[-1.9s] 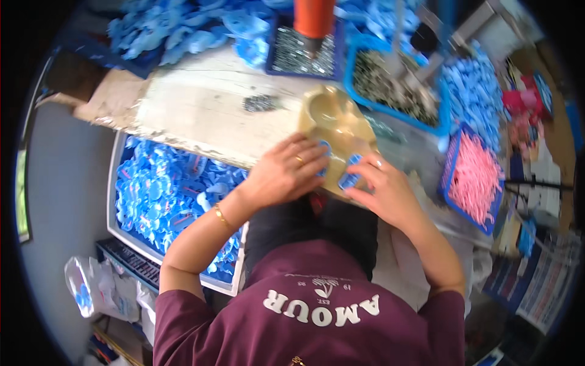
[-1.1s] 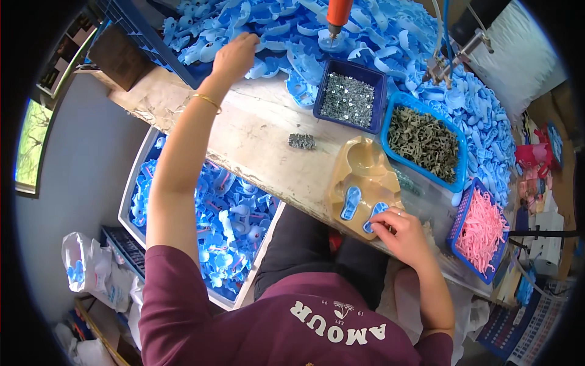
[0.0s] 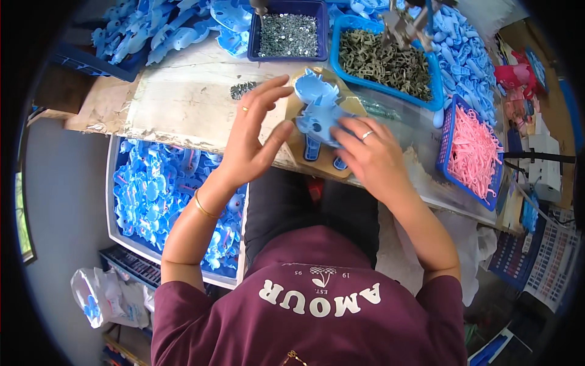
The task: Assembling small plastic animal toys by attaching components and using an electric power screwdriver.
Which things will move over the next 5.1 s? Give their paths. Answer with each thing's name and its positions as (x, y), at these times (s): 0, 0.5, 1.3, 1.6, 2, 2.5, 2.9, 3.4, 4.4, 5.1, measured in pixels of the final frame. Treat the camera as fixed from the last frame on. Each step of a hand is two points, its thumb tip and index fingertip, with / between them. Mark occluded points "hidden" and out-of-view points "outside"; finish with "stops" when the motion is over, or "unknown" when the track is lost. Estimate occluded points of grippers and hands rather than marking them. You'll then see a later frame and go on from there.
blue animal body shell: (322, 112) (335, 123) (340, 126) (341, 126) (340, 126) (340, 127) (341, 126) (335, 127) (327, 113) (327, 113)
small dark olive link: hidden hidden hidden hidden hidden hidden hidden hidden (373, 132) (358, 129)
left hand: (288, 124)/(287, 87) (334, 149)/(342, 112) (339, 149)/(349, 117) (339, 149)/(349, 117) (336, 147)/(349, 114) (335, 151)/(347, 115) (333, 148)/(349, 116) (330, 152)/(344, 119) (369, 131)/(372, 120) (355, 121)/(355, 118)
right hand: (342, 153)/(337, 133) (353, 155)/(363, 120) (353, 155)/(361, 121) (352, 153)/(361, 121) (350, 155)/(359, 119) (352, 157)/(360, 120) (348, 158)/(360, 122) (391, 106)/(395, 90) (385, 146)/(380, 139) (510, 141)/(505, 138)

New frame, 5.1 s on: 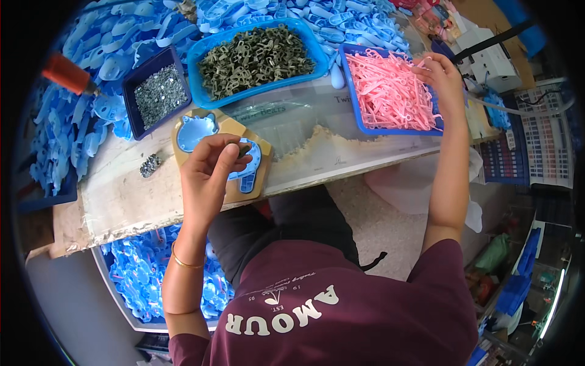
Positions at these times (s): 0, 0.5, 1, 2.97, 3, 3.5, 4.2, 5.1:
small dark olive link: (244, 148) (240, 160) (236, 169) hidden hidden (207, 166) stops
pink plastic rod: hidden (255, 152) (247, 161) (226, 159) (225, 161) (230, 161) stops
orange electric screwdriver: (67, 73) (67, 73) (67, 73) (67, 73) (67, 73) (92, 83) (128, 38) (143, 86)
left hand: (231, 146)/(236, 140) (230, 142)/(238, 150) (225, 149)/(236, 155) (218, 182)/(214, 165) (218, 182)/(214, 166) (172, 148)/(168, 146) (176, 96)/(178, 92) (233, 152)/(214, 152)
right hand: (429, 56)/(421, 56) (276, 158)/(263, 138) (257, 161)/(250, 150) (241, 156)/(244, 148) (239, 156)/(241, 147) unknown

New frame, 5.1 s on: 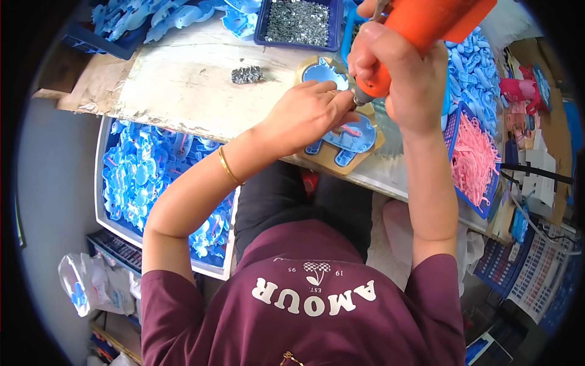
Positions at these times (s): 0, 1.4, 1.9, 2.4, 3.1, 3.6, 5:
blue animal body shell: (345, 124) hidden (334, 114) (336, 115) (343, 115) (253, 144) hidden
blue toy leg: (345, 157) (345, 157) (345, 157) (345, 157) (345, 157) (259, 193) hidden
pink plastic rod: (350, 130) (350, 130) (350, 130) (350, 130) (350, 130) (266, 153) hidden
orange electric screwdriver: (420, 27) (438, 64) hidden hidden hidden hidden hidden
black and steel power driver with blue hose: hidden hidden hidden (437, 4) (392, 47) (512, 13) (512, 13)
right hand: (369, 25)/(366, 13) (384, 74)/(382, 75) (467, 6)/outside unknown

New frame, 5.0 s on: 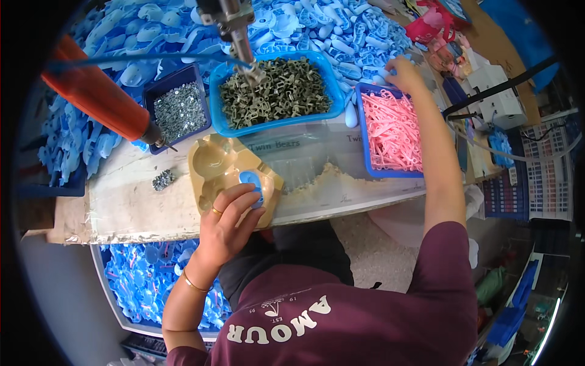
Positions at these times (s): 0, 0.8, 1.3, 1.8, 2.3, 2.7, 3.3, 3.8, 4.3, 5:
blue toy leg: (251, 188) (243, 192) (231, 198) (225, 196) (217, 200) (218, 199) (220, 201) (220, 202) (223, 200) (223, 197)
blue toy leg: hidden (263, 168) (267, 199) (283, 176) (458, 177) (507, 159) hidden hidden hidden hidden
blue toy leg: hidden hidden hidden hidden hidden hidden hidden hidden (345, 99) (312, 170)
left hand: (258, 209)/(257, 196) (244, 223)/(246, 216) (242, 220)/(238, 212) (233, 219)/(228, 212) (219, 218)/(219, 216) (220, 216)/(219, 214) (223, 219)/(223, 218) (224, 221)/(224, 219) (229, 218)/(227, 215) (229, 217)/(227, 214)
right hand: (388, 77)/(387, 67) (268, 180)/(258, 161) (263, 193)/(260, 179) (288, 177)/(290, 163) (462, 177)/(460, 176) (507, 158)/(508, 160) (409, 81)/(405, 78) (393, 81)/(394, 71) (335, 75)/(361, 98) (325, 179)/(315, 163)

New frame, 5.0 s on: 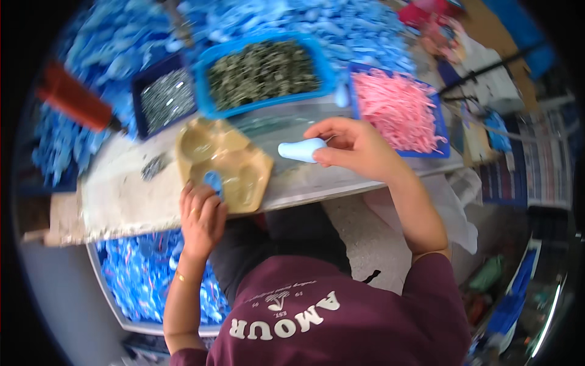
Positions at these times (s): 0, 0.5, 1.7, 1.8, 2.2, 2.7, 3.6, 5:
blue toy leg: (303, 150) (458, 158) hidden hidden hidden hidden hidden hidden
blue toy leg: hidden hidden hidden hidden (353, 52) (302, 106) (262, 157) (461, 157)
left hand: (220, 204)/(217, 201) (207, 204)/(206, 203) (212, 208)/(212, 207) (212, 208)/(212, 207) (217, 204)/(217, 202) (224, 204)/(222, 200) (225, 196)/(223, 193) (208, 199)/(208, 198)
right hand: (316, 159)/(306, 143) (466, 156)/(463, 153) (404, 68)/(406, 56) (403, 65)/(403, 48) (365, 52)/(355, 37) (312, 98)/(296, 85) (265, 149)/(252, 141) (466, 161)/(464, 155)

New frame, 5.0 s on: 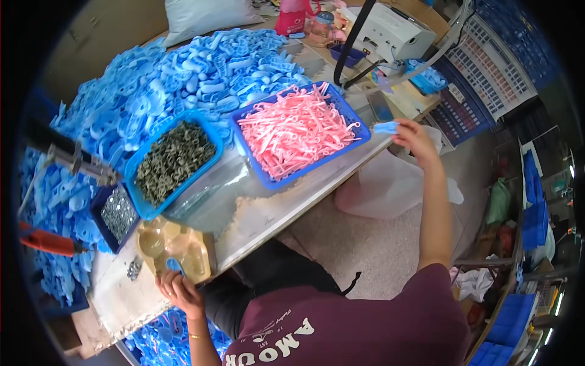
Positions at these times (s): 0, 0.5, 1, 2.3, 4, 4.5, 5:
blue animal body shell: hidden hidden hidden hidden (170, 250) (171, 248) (157, 252)
left hand: (181, 278)/(181, 276) (181, 283)/(179, 281) (184, 286)/(184, 284) (130, 258)/(119, 249) (192, 261)/(166, 238) (193, 262)/(168, 240) (190, 239)/(176, 218)
right hand: (393, 128)/(389, 123) (419, 90)/(419, 94) (284, 73)/(286, 63) (195, 240)/(190, 231) (205, 254)/(185, 235) (187, 163)/(187, 156) (187, 219)/(190, 219)

